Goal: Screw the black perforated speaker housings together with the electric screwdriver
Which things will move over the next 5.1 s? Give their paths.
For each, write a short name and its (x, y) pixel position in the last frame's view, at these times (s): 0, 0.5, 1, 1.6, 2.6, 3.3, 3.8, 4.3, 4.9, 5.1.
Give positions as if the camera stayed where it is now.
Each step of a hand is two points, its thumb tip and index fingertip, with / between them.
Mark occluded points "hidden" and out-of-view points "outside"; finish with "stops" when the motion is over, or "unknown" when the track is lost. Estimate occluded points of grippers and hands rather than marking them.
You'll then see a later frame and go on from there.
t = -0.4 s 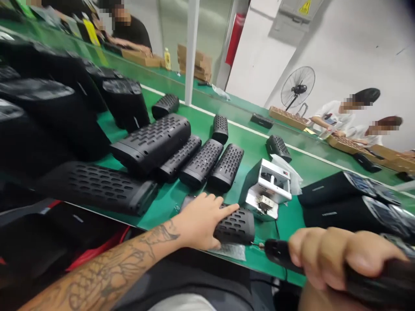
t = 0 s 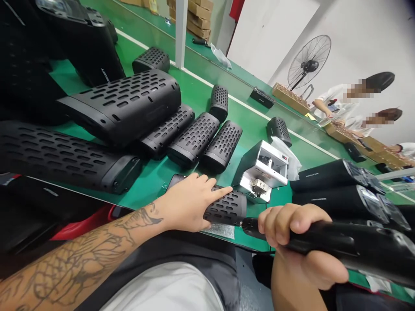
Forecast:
black electric screwdriver: (324, 242) (316, 235) (316, 249) (311, 187) (272, 245) (254, 250) (319, 220) (336, 195) (331, 210) (315, 257)
left hand: (207, 223)/(229, 190) (207, 225)/(229, 191) (208, 224)/(228, 191) (201, 227)/(222, 188) (196, 222)/(215, 187) (197, 223)/(216, 187) (197, 219)/(203, 194) (195, 220)/(208, 191) (184, 219)/(184, 178) (185, 219)/(184, 177)
right hand: (380, 309)/(297, 236) (313, 262)/(289, 233) outside/(285, 251) (297, 178)/(294, 181) (266, 291)/(242, 233) outside/(230, 251) (365, 245)/(307, 214) (323, 184)/(313, 183) (333, 209)/(311, 196) unknown

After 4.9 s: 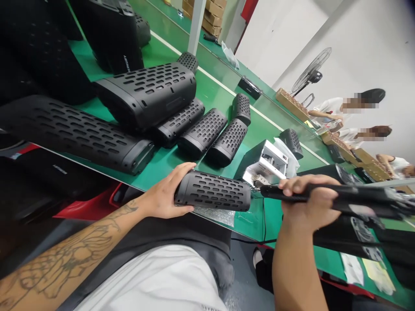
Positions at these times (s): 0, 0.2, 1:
black electric screwdriver: (327, 195) (317, 216) (215, 208)
black perforated speaker housing: (213, 192) (214, 192) (202, 189)
left hand: (190, 204)/(194, 165) (191, 204)/(194, 165) (195, 212)/(196, 164)
right hand: (330, 193)/(311, 186) outside/(311, 206) (173, 276)/(188, 210)

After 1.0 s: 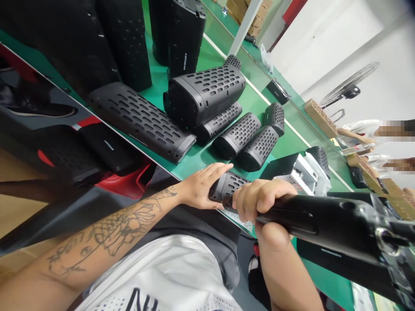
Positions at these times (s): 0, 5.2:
black electric screwdriver: (308, 220) (361, 205)
left hand: (223, 209)/(232, 165) (221, 201)/(269, 178)
right hand: (282, 271)/(261, 213) (366, 198)/(341, 194)

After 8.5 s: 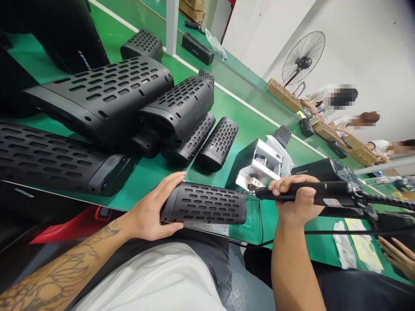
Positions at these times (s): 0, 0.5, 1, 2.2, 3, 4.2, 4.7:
black electric screwdriver: (308, 193) (304, 267) (281, 268) (304, 191) (233, 292) (286, 287) (302, 185)
black perforated speaker housing: (204, 204) (205, 205) (206, 204) (205, 205) (200, 205) (200, 218) (208, 231)
left hand: (180, 218)/(183, 177) (182, 219)/(186, 177) (183, 219)/(185, 177) (180, 220)/(183, 180) (186, 225)/(186, 180) (184, 249)/(175, 205) (199, 263)/(226, 255)
right hand: (310, 189)/(297, 185) outside/(277, 260) (292, 301)/(257, 260) (298, 182)/(290, 182) unknown

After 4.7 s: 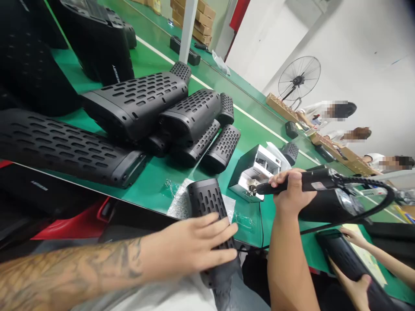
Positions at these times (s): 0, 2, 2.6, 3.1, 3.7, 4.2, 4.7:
black electric screwdriver: (298, 181) (303, 273) (305, 219) (296, 219) (315, 202) (304, 190) (287, 229)
black perforated speaker housing: (213, 226) (206, 195) stops
left hand: (204, 256)/(230, 248) (209, 228)/(229, 231) (188, 191)/(194, 181) (188, 190)/(195, 182) (189, 189)/(195, 182) (183, 210)/(188, 176) (185, 214)/(187, 173)
right hand: (295, 170)/(289, 180) (349, 285)/(317, 300) (309, 228)/(290, 217) (287, 233)/(283, 225) (339, 202)/(319, 198) (300, 183)/(295, 184) (319, 251)/(286, 239)

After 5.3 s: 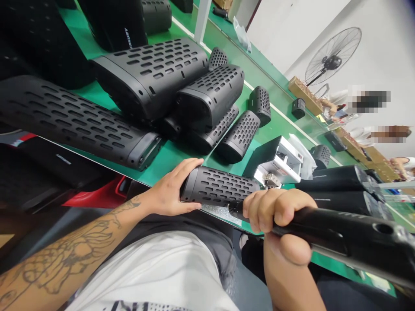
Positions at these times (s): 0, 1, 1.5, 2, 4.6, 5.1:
black electric screwdriver: (314, 228) (336, 191) (349, 245) (269, 254) hidden (388, 198)
black perforated speaker housing: (220, 188) (219, 189) (221, 189) (213, 189) (236, 84) (236, 84)
black perforated speaker housing: (217, 59) (217, 59) (217, 59) (217, 59) (268, 116) (314, 80)
left hand: (198, 202)/(202, 161) (198, 204)/(201, 167) (198, 207)/(203, 165) (202, 209)/(204, 165) (281, 114)/(273, 109) (346, 85)/(335, 67)
right hand: (287, 262)/(284, 230) (336, 178)/(320, 186) unknown

